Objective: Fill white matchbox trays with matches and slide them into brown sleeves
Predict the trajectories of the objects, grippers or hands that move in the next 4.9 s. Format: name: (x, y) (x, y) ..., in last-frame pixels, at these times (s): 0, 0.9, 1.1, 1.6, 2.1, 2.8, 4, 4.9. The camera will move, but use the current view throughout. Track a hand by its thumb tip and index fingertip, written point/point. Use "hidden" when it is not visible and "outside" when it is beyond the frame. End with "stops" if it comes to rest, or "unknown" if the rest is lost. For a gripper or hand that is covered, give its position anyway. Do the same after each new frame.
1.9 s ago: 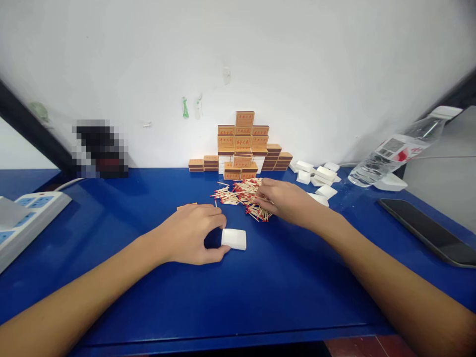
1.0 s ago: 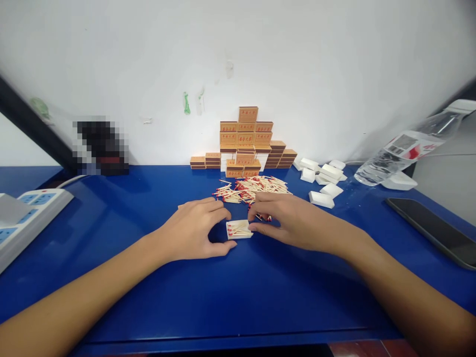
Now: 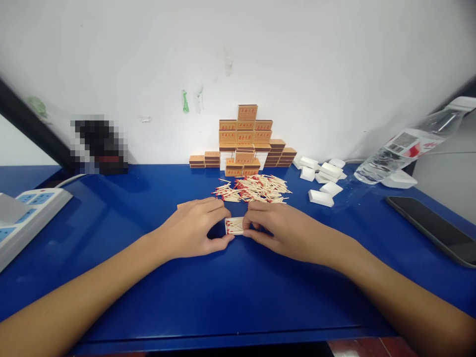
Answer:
white matchbox tray: (237, 226) (236, 225) (235, 225) (237, 228) (237, 229) (237, 230) (241, 234) (241, 236)
bunch of red-tipped matches: (236, 227) (235, 228) (235, 228) (237, 231) (238, 233) (238, 234) (241, 238) (242, 241)
left hand: (231, 234)/(227, 223) (231, 233)/(227, 223) (231, 234)/(227, 223) (234, 235)/(227, 226) (235, 236)/(228, 227) (236, 238)/(227, 227) (240, 240)/(231, 230) (238, 246)/(231, 233)

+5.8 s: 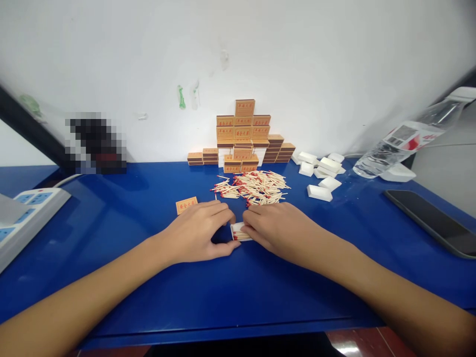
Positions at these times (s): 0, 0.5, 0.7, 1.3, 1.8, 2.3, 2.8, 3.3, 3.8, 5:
white matchbox tray: (241, 232) (242, 232) (242, 232) (242, 229) (242, 224) stops
bunch of red-tipped matches: hidden hidden hidden hidden hidden hidden hidden (267, 201) (264, 202) (242, 221)
left hand: (237, 241)/(229, 230) (238, 242)/(228, 231) (238, 244)/(228, 231) (233, 239)/(229, 226) (233, 231)/(234, 218) stops
right hand: (247, 226)/(255, 230) (249, 229)/(255, 234) (249, 228)/(256, 233) (247, 225)/(256, 233) (245, 222)/(244, 222) (256, 207)/(253, 213) (268, 204)/(260, 204) (275, 206)/(259, 202) (264, 203)/(267, 206) (254, 217)/(256, 221)

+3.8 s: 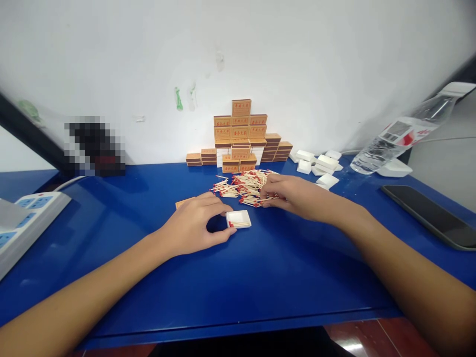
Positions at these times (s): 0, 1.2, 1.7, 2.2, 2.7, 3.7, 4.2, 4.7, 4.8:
bunch of red-tipped matches: (263, 200) (240, 220) (239, 222) (240, 224) (240, 226) (239, 229) (240, 230) (239, 223) (239, 223)
left hand: (234, 227)/(234, 217) (234, 229)/(235, 217) (237, 231)/(236, 218) (236, 232)/(236, 220) (237, 233)/(236, 222) (237, 235)/(235, 225) (237, 236)/(233, 225) (233, 230)/(232, 218) (233, 227)/(232, 216)
right hand: (262, 201)/(266, 204) (252, 215)/(254, 218) (243, 221)/(244, 223) (245, 218)/(244, 223) (243, 224)/(244, 227) (241, 228)/(240, 232) (242, 226)/(243, 232) (273, 195)/(277, 201) (281, 200)/(286, 204)

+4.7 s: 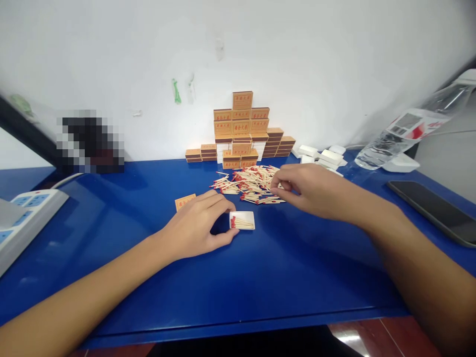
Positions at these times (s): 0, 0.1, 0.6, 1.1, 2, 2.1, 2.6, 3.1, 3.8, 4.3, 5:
bunch of red-tipped matches: hidden (277, 198) (278, 199) (271, 196) (263, 203) (261, 203) (241, 219) (242, 221) (242, 221) (242, 221) hidden
bunch of red-tipped matches: hidden hidden hidden hidden hidden hidden hidden hidden (250, 198) (251, 195) (241, 215)
right hand: (275, 191)/(280, 198) (283, 197)/(289, 201) (287, 201)/(289, 202) (278, 195)/(282, 199) (265, 202)/(271, 205) (266, 200)/(271, 204) (244, 219)/(248, 220) (251, 211)/(251, 216) (249, 199)/(252, 199) (252, 195)/(254, 195) (249, 217)/(249, 216)

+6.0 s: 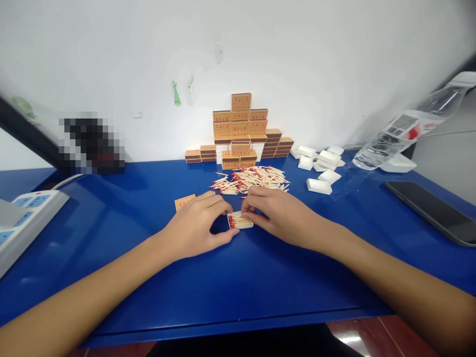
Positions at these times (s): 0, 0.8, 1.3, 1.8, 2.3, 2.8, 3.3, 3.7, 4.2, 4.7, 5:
right hand: (245, 213)/(247, 217) (248, 212)/(250, 214) (249, 212)/(253, 216) (241, 221)/(239, 223) (243, 219)/(243, 222) (243, 217)/(242, 222) (241, 220)/(244, 222) (242, 219)/(245, 221) (245, 215)/(249, 218) (269, 198)/(272, 200) (274, 204)/(276, 205)

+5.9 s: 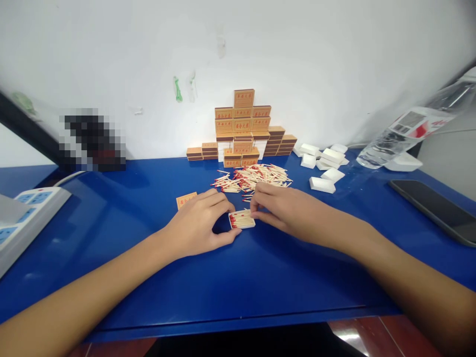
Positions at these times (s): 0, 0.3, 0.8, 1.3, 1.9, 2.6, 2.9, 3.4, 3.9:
right hand: (253, 213)/(257, 215) (251, 214)/(255, 216) (249, 214)/(252, 216) (245, 216)/(247, 218) (254, 209)/(256, 213) (253, 211)/(270, 214) (263, 208)/(270, 214) (249, 211)/(252, 216) (248, 203)/(253, 208)

